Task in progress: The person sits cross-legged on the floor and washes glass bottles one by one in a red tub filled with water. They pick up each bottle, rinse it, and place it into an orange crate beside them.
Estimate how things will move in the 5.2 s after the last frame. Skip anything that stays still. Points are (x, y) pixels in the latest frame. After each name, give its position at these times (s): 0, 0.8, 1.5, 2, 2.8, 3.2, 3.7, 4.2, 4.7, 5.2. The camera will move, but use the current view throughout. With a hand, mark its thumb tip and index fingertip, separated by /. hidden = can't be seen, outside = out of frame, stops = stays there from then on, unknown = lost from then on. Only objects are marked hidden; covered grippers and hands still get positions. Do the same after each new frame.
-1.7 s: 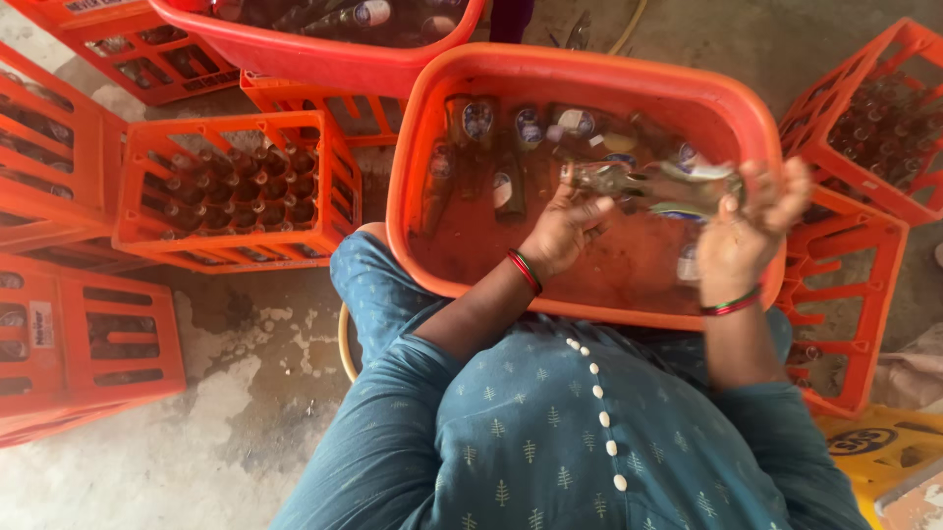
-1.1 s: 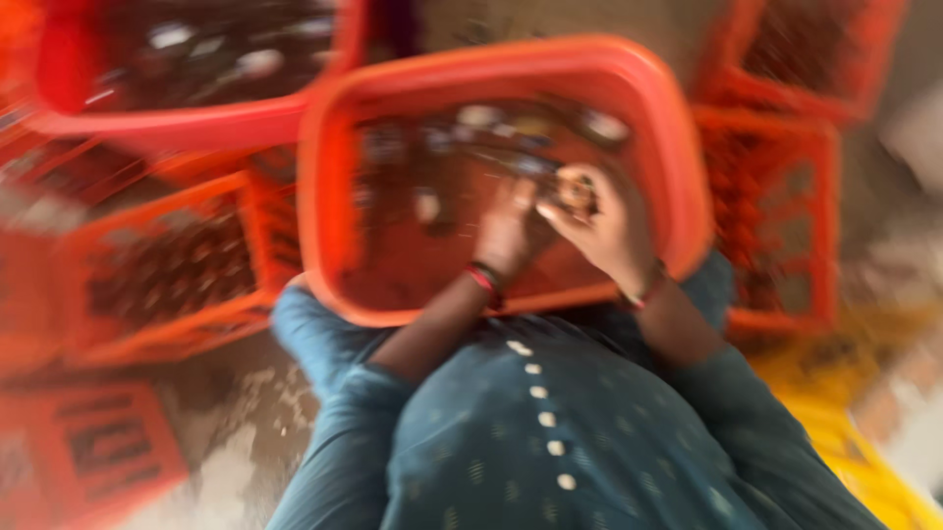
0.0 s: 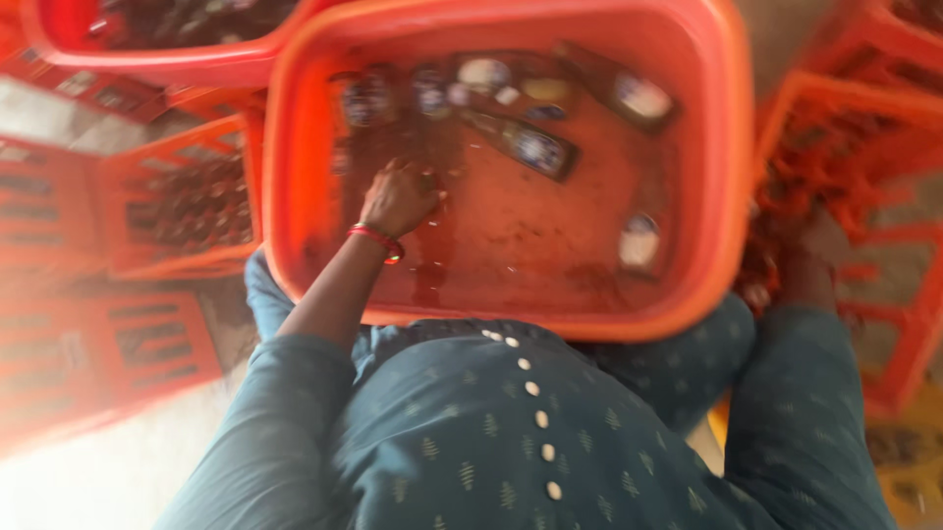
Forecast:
glass soda bottle with blue and white label: hidden (429, 164) (551, 159) (556, 191) (580, 181) (578, 186) (572, 165) (581, 189) (576, 192) (573, 179)
left hand: (445, 192)/(433, 174) (452, 200)/(434, 175) (556, 209)/(539, 177) (489, 141)/(488, 124) (509, 176)/(513, 168) (499, 176)/(501, 154) (509, 147)/(508, 136) (519, 173)/(514, 160) (519, 170)/(506, 150) (498, 155)/(500, 153)
right hand: (795, 209)/(812, 215) (807, 190)/(840, 174) (537, 222)/(559, 167) (579, 231)/(568, 188) (654, 165)/(629, 179) (658, 166)/(625, 179) (629, 168)/(595, 175) (666, 171)/(628, 186) (652, 179)/(615, 178) (620, 188)/(604, 180)

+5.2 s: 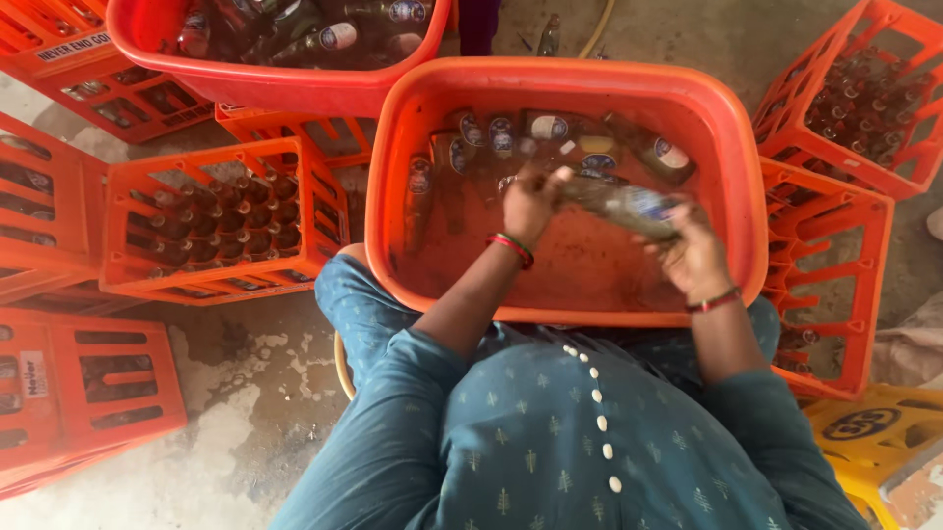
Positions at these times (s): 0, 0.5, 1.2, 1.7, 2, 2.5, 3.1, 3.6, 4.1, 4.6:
glass soda bottle with blue and white label: (622, 203) (629, 202) (608, 219) (603, 220) (604, 218) (603, 215) stops
left hand: (563, 179)/(559, 179) (585, 180)/(574, 163) (573, 166)/(529, 158) (551, 179)/(545, 191) (548, 176)/(542, 191) (542, 175)/(535, 191) (540, 176)/(539, 190) (539, 179)/(537, 195) (538, 180)/(537, 195) (536, 187)/(539, 195)
right hand: (683, 205)/(663, 200) (683, 207)/(638, 217) (662, 219)/(624, 221) (665, 217)/(633, 241) (664, 213)/(633, 239) (663, 207)/(634, 231) (660, 207)/(634, 232) (661, 207)/(637, 231) (659, 207)/(637, 229) (648, 204)/(636, 216)

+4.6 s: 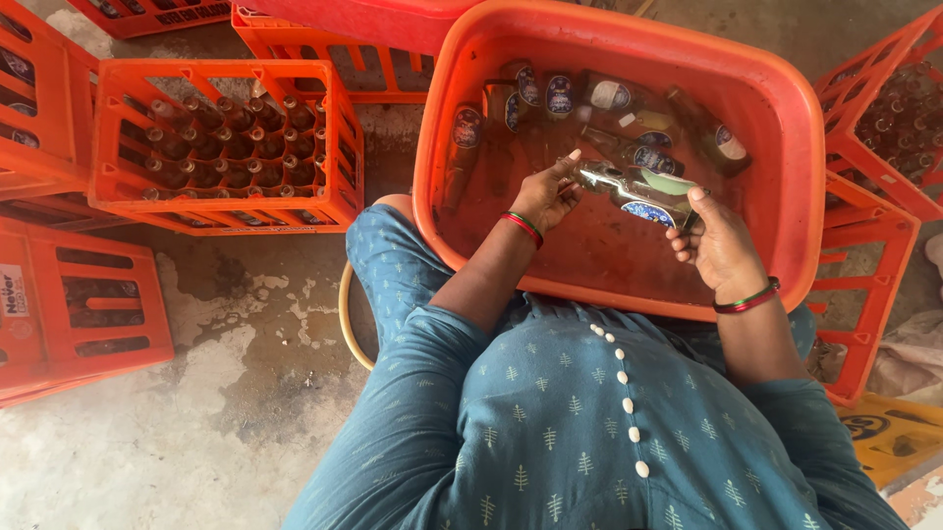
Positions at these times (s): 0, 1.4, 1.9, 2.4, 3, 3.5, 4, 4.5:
glass soda bottle with blue and white label: (638, 191) (612, 201) (608, 206) (608, 208) (628, 191) (636, 175) (651, 164) (659, 166)
left hand: (574, 155)/(573, 164) (551, 170)/(552, 175) (543, 173)/(553, 187) (543, 172)/(552, 184) (555, 168)/(557, 178) (556, 156)/(557, 167) (557, 164)/(565, 165) (559, 164)/(567, 153)
right hand: (698, 189)/(678, 200) (657, 191)/(639, 202) (655, 201)/(638, 209) (653, 205)/(632, 213) (689, 184)/(675, 190) (702, 162)/(698, 171) (706, 156)/(722, 156) (719, 180)/(737, 142)

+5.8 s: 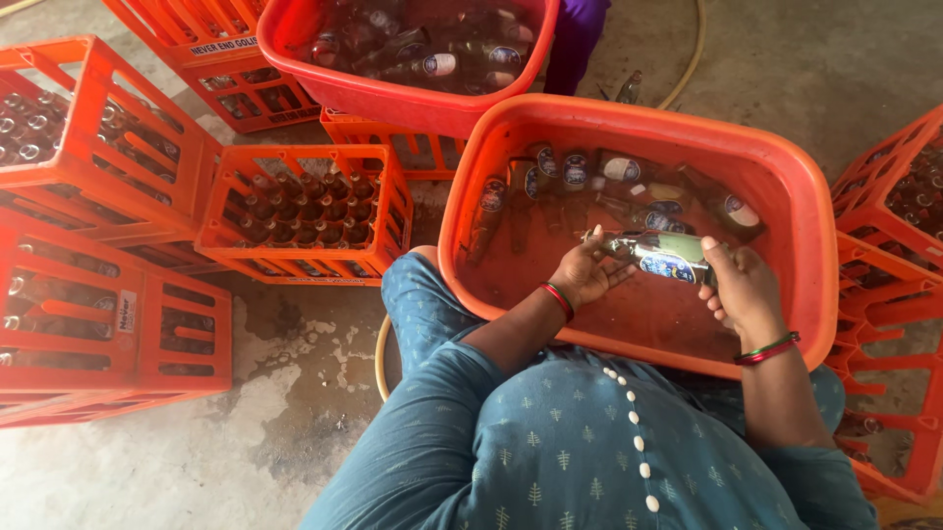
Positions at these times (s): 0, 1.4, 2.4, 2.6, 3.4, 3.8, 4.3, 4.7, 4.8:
glass soda bottle with blue and white label: (657, 255) (651, 234) (845, 313) (804, 315) hidden hidden hidden hidden hidden
glass soda bottle with blue and white label: (522, 190) (522, 190) (522, 190) (522, 190) (522, 190) (522, 190) (538, 220) (550, 242) (588, 246)
left hand: (597, 228)/(617, 239) (658, 250)/(648, 221) (581, 250)/(570, 214) (506, 240)/(498, 211) (483, 246)/(485, 225) (508, 232)/(487, 225) (506, 190)/(500, 184) (571, 176)/(567, 165) (606, 190)/(599, 170)
right hand: (709, 240)/(711, 272) (699, 257)/(680, 283) (851, 310)/(878, 311) (812, 308)/(840, 306) (813, 317)/(820, 313) (876, 344)/(883, 337) (776, 258)/(780, 248) (677, 270)/(674, 262) (657, 262)/(637, 253)

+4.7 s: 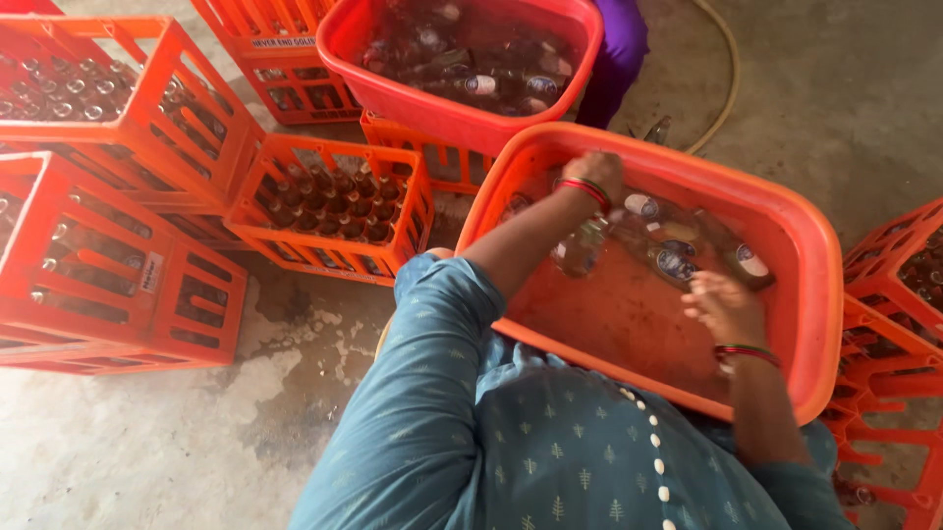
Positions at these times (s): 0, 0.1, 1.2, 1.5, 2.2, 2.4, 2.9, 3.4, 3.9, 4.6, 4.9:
glass soda bottle with blue and white label: (584, 240) (621, 247) (701, 282) (687, 289) (685, 270) (690, 269) (685, 282) (716, 280) (695, 290) (682, 263) (696, 262)
left hand: (609, 180)/(605, 170) (643, 198)/(637, 178) (642, 240)/(637, 237) (643, 249)/(651, 237) (647, 239)/(654, 233) (647, 231)/(639, 227) (659, 238)/(651, 225) (663, 243)/(654, 232) (662, 243)/(652, 232) (658, 217)/(648, 207) (662, 210)/(647, 205)
right hand: (698, 284)/(695, 277) (680, 273)/(659, 264) (762, 290)/(715, 305) (764, 293)/(714, 297) (750, 290)/(711, 287) (752, 285)/(713, 284) (760, 284)/(730, 267) (781, 297)/(732, 298) (785, 290)/(734, 287) (730, 271)/(706, 275) (746, 277)/(708, 275)

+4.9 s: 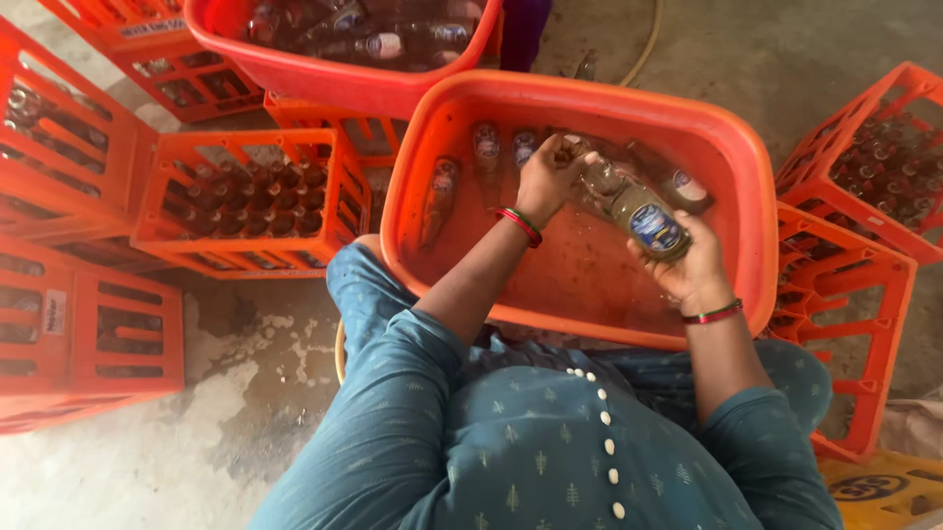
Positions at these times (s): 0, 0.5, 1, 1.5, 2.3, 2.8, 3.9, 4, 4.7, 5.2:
glass soda bottle with blue and white label: (634, 206) (625, 210) (612, 216) stops
left hand: (591, 158)/(576, 156) (563, 162)/(559, 167) (542, 179)/(544, 190) (537, 189)/(539, 198) (528, 183)/(539, 201) (533, 182)/(541, 197) (532, 189)/(542, 199) (533, 188)/(544, 200) (533, 187)/(538, 205) (534, 186)/(537, 205)

